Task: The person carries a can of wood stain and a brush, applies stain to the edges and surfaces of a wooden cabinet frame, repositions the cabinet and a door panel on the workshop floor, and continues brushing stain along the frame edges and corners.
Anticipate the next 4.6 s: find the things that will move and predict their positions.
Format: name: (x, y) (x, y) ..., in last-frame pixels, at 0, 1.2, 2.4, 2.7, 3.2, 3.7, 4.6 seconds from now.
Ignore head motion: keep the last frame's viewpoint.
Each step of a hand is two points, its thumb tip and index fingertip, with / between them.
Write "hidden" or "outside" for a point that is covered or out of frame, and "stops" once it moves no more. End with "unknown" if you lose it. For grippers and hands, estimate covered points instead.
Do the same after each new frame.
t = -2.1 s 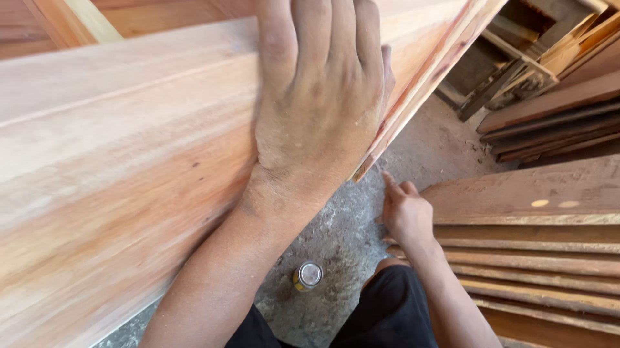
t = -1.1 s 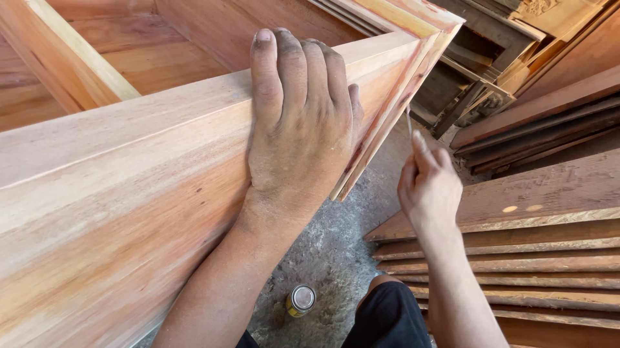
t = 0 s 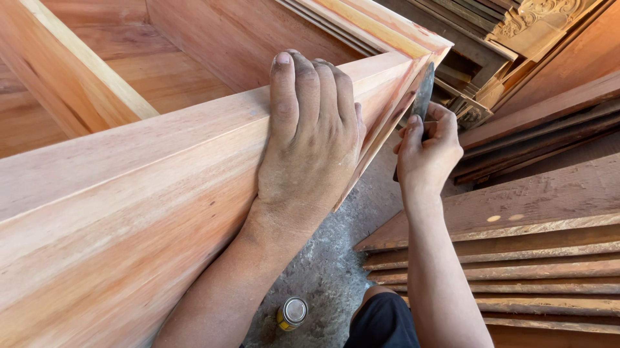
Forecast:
small putty knife with dark handle: (418, 108) (426, 97) (430, 90) (419, 97) (420, 106) (416, 117) (447, 85)
left hand: (354, 99)/(314, 68) (351, 100)/(312, 73) (347, 95)/(307, 75) (331, 104)/(305, 82) (335, 94)/(307, 81) (332, 97)/(306, 82) (328, 109)/(303, 88)
right hand: (415, 118)/(421, 110) (427, 119)/(431, 94) (423, 113)/(437, 78) (411, 124)/(427, 89) (421, 123)/(427, 91) (423, 126)/(422, 100) (452, 104)/(452, 85)

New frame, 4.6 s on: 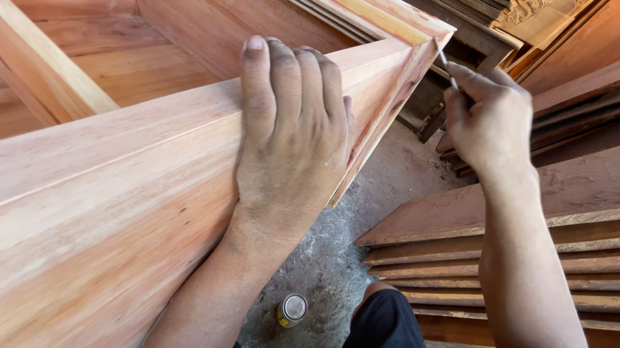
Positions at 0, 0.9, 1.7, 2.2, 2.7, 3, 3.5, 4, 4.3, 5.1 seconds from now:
small putty knife with dark handle: (450, 73) (444, 89) (426, 99) (415, 116) (401, 146) (412, 95) (399, 94) (342, 223) (329, 226) (405, 44)
left hand: (320, 102)/(292, 79) (320, 108)/(289, 82) (318, 102)/(293, 74) (317, 97)/(292, 75) (331, 95)/(294, 67) (330, 95)/(291, 66) (329, 85)/(279, 57) (297, 87)/(252, 61) (287, 83)/(226, 72) (303, 57)/(218, 29)
right hand: (456, 94)/(456, 74) (452, 101)/(445, 79) (428, 123)/(427, 101) (417, 134)/(412, 125) (401, 139)/(398, 142) (409, 121)/(420, 98) (395, 130)/(404, 92) (338, 230)/(344, 207) (330, 235)/(328, 215) (406, 60)/(414, 42)

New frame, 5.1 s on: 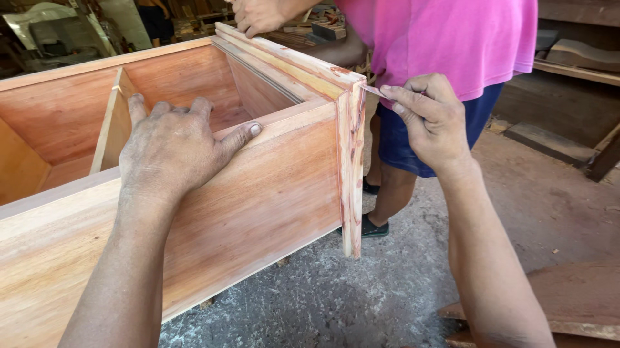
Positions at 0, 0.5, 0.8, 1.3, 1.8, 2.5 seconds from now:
small putty knife with dark handle: (384, 94) (382, 89) (385, 123) (380, 85) (371, 120) (357, 154)
left hand: (253, 133)/(207, 125) (252, 134)/(204, 129) (252, 133)/(204, 129) (253, 133)/(207, 130) (261, 130)/(216, 121) (267, 127)/(223, 123)
right hand: (394, 107)/(387, 90) (403, 96)/(386, 90) (398, 114)/(376, 115) (398, 91)/(384, 86) (386, 119)/(375, 117) (354, 152)/(355, 120)

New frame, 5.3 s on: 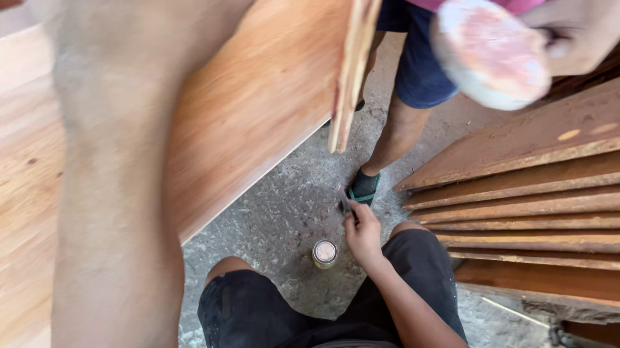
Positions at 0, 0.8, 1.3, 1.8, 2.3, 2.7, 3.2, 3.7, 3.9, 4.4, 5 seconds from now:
small putty knife with dark handle: (347, 206) (332, 147) (335, 104) (335, 107) (330, 83) (346, 40) outside outside outside outside (374, 39)
left hand: (228, 3)/(182, 3) outside outside outside outside outside outside/(157, 7) outside/(152, 9) outside/(152, 7) outside/(156, 7) outside
right hand: (346, 206)/(345, 192) (334, 133)/(336, 114) (337, 105)/(340, 83) (336, 90)/(339, 66) (337, 85)/(342, 63) (351, 38)/(348, 8) outside outside outside outside (380, 36)/(368, 30)

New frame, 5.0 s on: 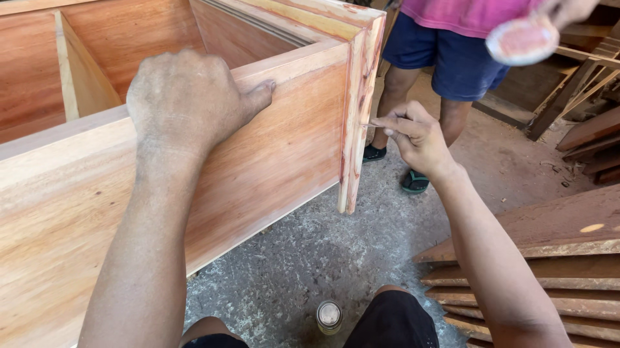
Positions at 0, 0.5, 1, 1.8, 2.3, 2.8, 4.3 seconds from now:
small putty knife with dark handle: (380, 126) (368, 195) (362, 232) (389, 151) (386, 178) (374, 230) (309, 290)
left hand: (273, 88)/(210, 94) (255, 94)/(205, 74) (265, 298)/(261, 305) (316, 284)/(311, 281) (332, 309)/(323, 305) (333, 315)/(325, 309) (342, 311)/(329, 291)
right hand: (386, 124)/(374, 119) (366, 192)/(362, 182) (362, 227)/(361, 224) (396, 166)/(394, 151) (388, 178)/(384, 192) (371, 220)/(370, 230) (305, 296)/(308, 287)

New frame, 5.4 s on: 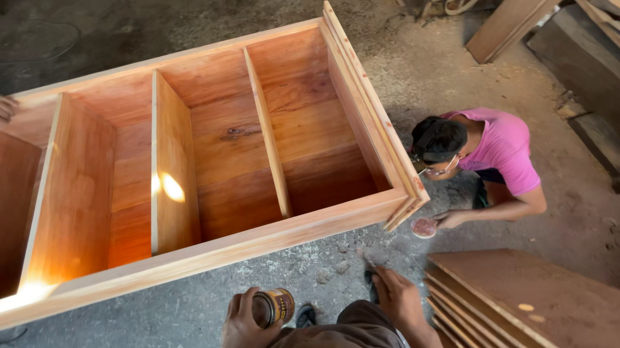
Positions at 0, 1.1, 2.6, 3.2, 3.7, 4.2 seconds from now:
small putty knife with dark handle: (374, 270) (334, 224) (97, 270) outside outside outside
small yellow-labelled tin can: (273, 307) (277, 347) outside outside outside outside
left hand: (278, 319)/(258, 281) outside outside outside outside outside
right hand: (375, 278)/(376, 270) (340, 227)/(335, 219) (102, 270)/(96, 264) outside/(25, 343) outside outside

